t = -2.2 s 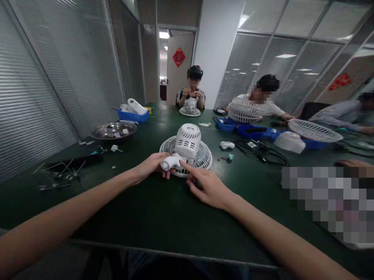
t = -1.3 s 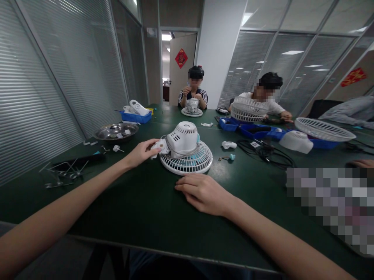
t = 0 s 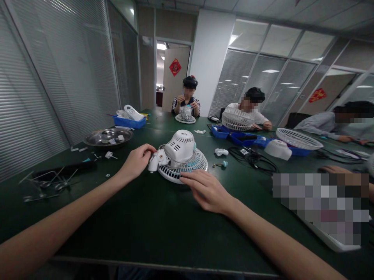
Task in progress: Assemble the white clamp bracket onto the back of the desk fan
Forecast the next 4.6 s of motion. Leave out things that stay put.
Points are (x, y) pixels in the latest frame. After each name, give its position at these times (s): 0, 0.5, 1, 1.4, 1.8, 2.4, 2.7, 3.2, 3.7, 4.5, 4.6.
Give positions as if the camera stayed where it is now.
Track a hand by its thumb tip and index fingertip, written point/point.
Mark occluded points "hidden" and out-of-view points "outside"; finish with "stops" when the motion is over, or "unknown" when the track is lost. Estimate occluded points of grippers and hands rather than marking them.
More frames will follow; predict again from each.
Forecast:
white plastic clamp bracket: (221, 152) (221, 152) (217, 151) (216, 160) (218, 171) (222, 176) stops
left hand: (153, 152)/(157, 153) (155, 165)/(161, 154) (162, 173)/(168, 154) (169, 179)/(169, 158) (170, 181)/(168, 159) (170, 181)/(169, 158) (170, 181)/(169, 159) (177, 177)/(171, 162) (171, 176)/(172, 164) (173, 169)/(175, 163) (173, 169)/(175, 163)
right hand: (195, 191)/(179, 181) (222, 159)/(215, 160) (219, 151)/(217, 150) (218, 161)/(216, 158) (222, 172)/(216, 166) (230, 172)/(224, 168) (224, 178)/(220, 167) (216, 181)/(214, 173) (196, 174)/(202, 165) (200, 173)/(198, 169) (210, 171)/(204, 167)

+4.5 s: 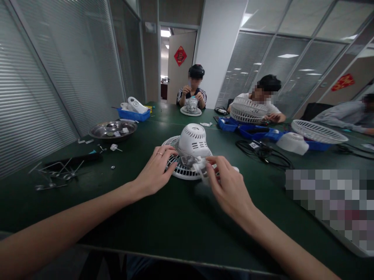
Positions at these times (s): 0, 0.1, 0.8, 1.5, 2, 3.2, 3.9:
white plastic clamp bracket: (235, 170) (233, 169) (226, 169) (232, 166) (233, 167) (238, 168) (236, 165)
teal knob bolt: (230, 180) (230, 180) (230, 180) (230, 180) (228, 179) (223, 171) (223, 171)
right hand: (206, 167)/(204, 163) (217, 166)/(210, 161) (229, 170)/(221, 165) (231, 165)/(229, 162) (233, 179)/(229, 178) (232, 171)/(229, 168) (194, 179)/(192, 145)

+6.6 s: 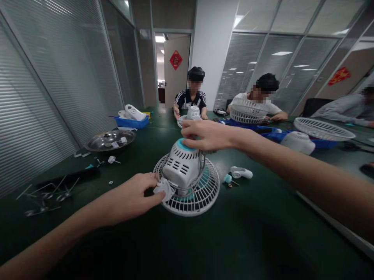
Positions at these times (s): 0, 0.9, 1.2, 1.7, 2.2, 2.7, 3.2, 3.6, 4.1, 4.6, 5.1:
white plastic clamp bracket: (241, 173) (241, 173) (241, 173) (241, 162) (235, 162) (228, 170) (225, 168) (226, 165) stops
teal knob bolt: (228, 179) (228, 179) (228, 179) (228, 179) (228, 179) (228, 179) (228, 179) (233, 173) (247, 155) (239, 172) (224, 169)
right hand: (182, 145)/(192, 145) (207, 162)/(204, 161) (233, 161)/(226, 160) (241, 169)/(234, 164) (237, 172)/(234, 163) (225, 171)/(221, 163) (229, 174)/(225, 163) (234, 179)/(229, 173) (245, 161)/(245, 154) (240, 181)/(239, 171) (223, 175)/(223, 153)

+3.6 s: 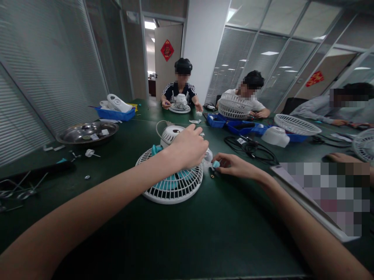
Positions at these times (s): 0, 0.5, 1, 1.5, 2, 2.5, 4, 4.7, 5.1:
white desk fan: (170, 165) (170, 165) (170, 165) (169, 166) (170, 167) (171, 167) (193, 169) stops
white plastic clamp bracket: (208, 156) (210, 159) (208, 159) (210, 157) (212, 159) (215, 170) (161, 160) (156, 167) (151, 167)
teal knob bolt: (216, 164) (228, 147) (219, 163) (206, 160) (210, 161) (206, 173) hidden hidden hidden
left hand: (209, 152)/(200, 149) (207, 157)/(201, 152) (207, 154)/(200, 149) (205, 156)/(201, 148) (213, 162)/(203, 150) (207, 177)/(210, 154) (174, 172)/(166, 159) (170, 172)/(163, 164) (160, 170)/(159, 164)
right hand: (216, 170)/(213, 164) (226, 152)/(227, 146) (219, 170)/(219, 162) (204, 166)/(206, 145) (206, 169)/(204, 153) (216, 177)/(208, 164) (188, 152)/(185, 153) (164, 165)/(162, 158) (163, 167)/(158, 159)

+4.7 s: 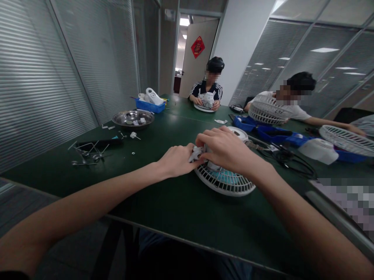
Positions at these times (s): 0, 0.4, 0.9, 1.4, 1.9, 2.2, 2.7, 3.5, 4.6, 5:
white desk fan: (225, 163) (223, 161) (226, 161) (226, 161) (227, 161) (227, 161) (228, 162) (227, 162) (233, 160) (229, 160)
left hand: (205, 161)/(196, 153) (197, 158)/(193, 153) (199, 157)/(198, 150) (200, 157)/(199, 149) (201, 157)/(198, 148) (202, 157)/(200, 149) (200, 157)/(199, 156) (200, 154)/(201, 154) (205, 160)/(203, 157) (201, 160)/(199, 155)
right hand: (202, 153)/(200, 148) (200, 156)/(196, 148) (202, 154)/(197, 149) (203, 154)/(198, 149) (202, 152)/(198, 148) (202, 154)/(199, 149) (200, 154)/(195, 150) (204, 153)/(200, 154) (216, 175)/(208, 159) (217, 176)/(205, 164)

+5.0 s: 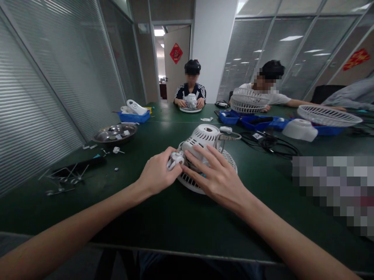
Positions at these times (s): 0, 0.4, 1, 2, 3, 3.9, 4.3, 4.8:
white desk fan: (206, 158) (204, 157) (200, 159) (203, 158) (203, 159) (200, 159) (176, 141) (176, 141)
white plastic clamp bracket: (175, 160) (176, 160) (175, 159) (176, 159) (174, 156) (172, 149) (153, 138) (154, 139)
left hand: (179, 163)/(178, 157) (180, 164)/(179, 159) (178, 162)/(180, 160) (178, 163)/(178, 155) (177, 160)/(178, 154) (170, 149)/(174, 143) (152, 138)/(153, 134) (152, 140)/(153, 135)
right hand: (196, 176)/(182, 166) (197, 175)/(183, 165) (195, 177)/(181, 166) (194, 178)/(182, 165) (179, 157)/(177, 154) (185, 120)/(185, 125) (224, 150)/(225, 145) (210, 132)/(220, 122)

